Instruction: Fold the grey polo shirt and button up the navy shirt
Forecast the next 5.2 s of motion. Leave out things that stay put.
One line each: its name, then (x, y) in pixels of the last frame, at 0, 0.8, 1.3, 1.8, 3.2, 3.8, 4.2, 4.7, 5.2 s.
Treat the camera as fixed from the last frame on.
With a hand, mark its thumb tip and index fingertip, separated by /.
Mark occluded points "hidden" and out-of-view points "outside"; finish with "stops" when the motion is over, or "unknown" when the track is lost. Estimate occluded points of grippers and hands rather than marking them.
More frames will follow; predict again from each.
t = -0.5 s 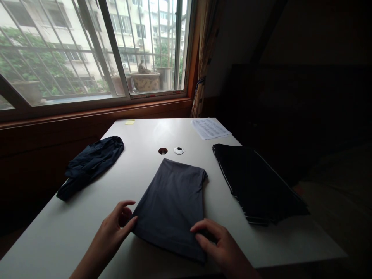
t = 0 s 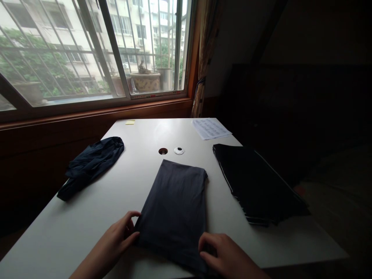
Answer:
folded grey polo shirt: (176, 211) (175, 212) (175, 212) (175, 212) (169, 199) (170, 197) (172, 192) (167, 194) (166, 197)
left hand: (138, 232)/(142, 218) (179, 193)/(180, 178) (177, 173)/(175, 162) (169, 171)/(166, 161) (152, 157)/(150, 157) (142, 160)/(139, 159) (134, 171)/(131, 168) (122, 212)/(119, 211) (123, 194)/(121, 190)
right hand: (204, 255)/(199, 255) (183, 183)/(187, 170) (190, 183)/(196, 170) (197, 184)/(202, 172) (189, 215)/(183, 207) (189, 186)/(191, 175) (189, 174)/(189, 165) (178, 170)/(176, 163) (197, 186)/(197, 175)

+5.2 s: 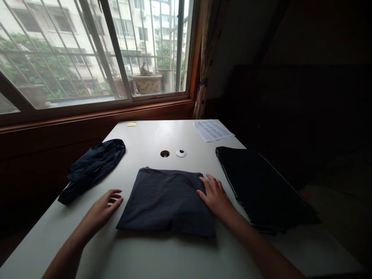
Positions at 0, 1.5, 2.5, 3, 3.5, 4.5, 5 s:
folded grey polo shirt: (169, 201) (173, 198) (270, 171) (263, 184) (262, 184) (253, 181) (255, 181)
left hand: (124, 199)/(123, 194) (155, 169)/(153, 159) (240, 131)/(239, 121) (225, 161)/(219, 160) (229, 146)/(227, 146) (227, 151)/(225, 152) (233, 161)/(222, 155)
right hand: (200, 191)/(200, 179) (205, 204)/(207, 190) (307, 200)/(327, 186) (283, 208)/(285, 197) (261, 212)/(263, 198) (254, 150)/(255, 149) (258, 153)/(263, 151)

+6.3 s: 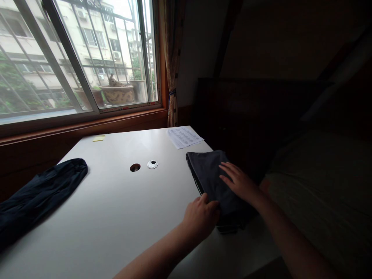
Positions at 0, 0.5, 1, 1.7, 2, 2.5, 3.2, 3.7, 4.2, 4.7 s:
left hand: (218, 213)/(220, 206) (165, 216)/(170, 216) (160, 214)/(164, 214) (159, 216)/(164, 216) (159, 217)/(164, 215) stops
right hand: (222, 176)/(219, 167) (203, 193)/(202, 175) (204, 164)/(203, 157) (207, 154)/(210, 150) (190, 157)/(192, 152) (190, 168)/(190, 158) (196, 163)/(196, 157) (208, 156)/(210, 153) (217, 160)/(219, 153) (195, 183)/(195, 170)

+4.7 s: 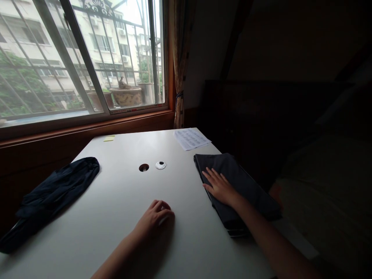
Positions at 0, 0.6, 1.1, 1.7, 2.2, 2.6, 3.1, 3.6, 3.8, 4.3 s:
right hand: (204, 185)/(203, 172) (239, 175)/(237, 170) (215, 183)/(212, 169) (226, 189)/(222, 177) (251, 186)/(248, 173) (210, 196)/(210, 178) (218, 193)/(217, 180) (223, 213)/(221, 193) (231, 197)/(226, 182) (234, 186)/(233, 178)

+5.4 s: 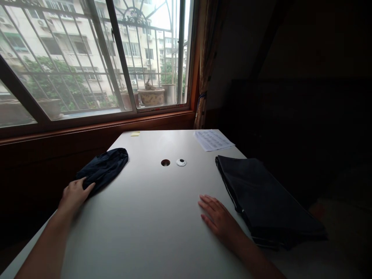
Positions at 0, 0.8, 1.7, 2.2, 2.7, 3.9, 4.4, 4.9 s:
navy shirt: (101, 170) (129, 178) (182, 201) (165, 199) (168, 200) (162, 193) (158, 196) (154, 220)
left hand: (94, 182)/(85, 178) (133, 206)/(140, 199) (157, 200)/(162, 195) unknown
right hand: (204, 216)/(197, 204) (202, 216)/(195, 205) (208, 202)/(204, 199) (221, 190)/(220, 186) (222, 186)/(215, 184) (223, 190)/(218, 181) (220, 196)/(214, 191) (201, 205)/(202, 187)

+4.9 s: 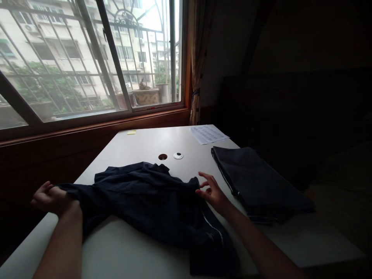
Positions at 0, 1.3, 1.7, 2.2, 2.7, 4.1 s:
navy shirt: (152, 203) (161, 199) (162, 200) (162, 200) (162, 201) (149, 194)
right hand: (198, 189)/(198, 174) (214, 178)/(209, 171) (208, 182)/(205, 172) (206, 185)/(205, 172) (212, 186)/(206, 172) (205, 185)/(201, 171)

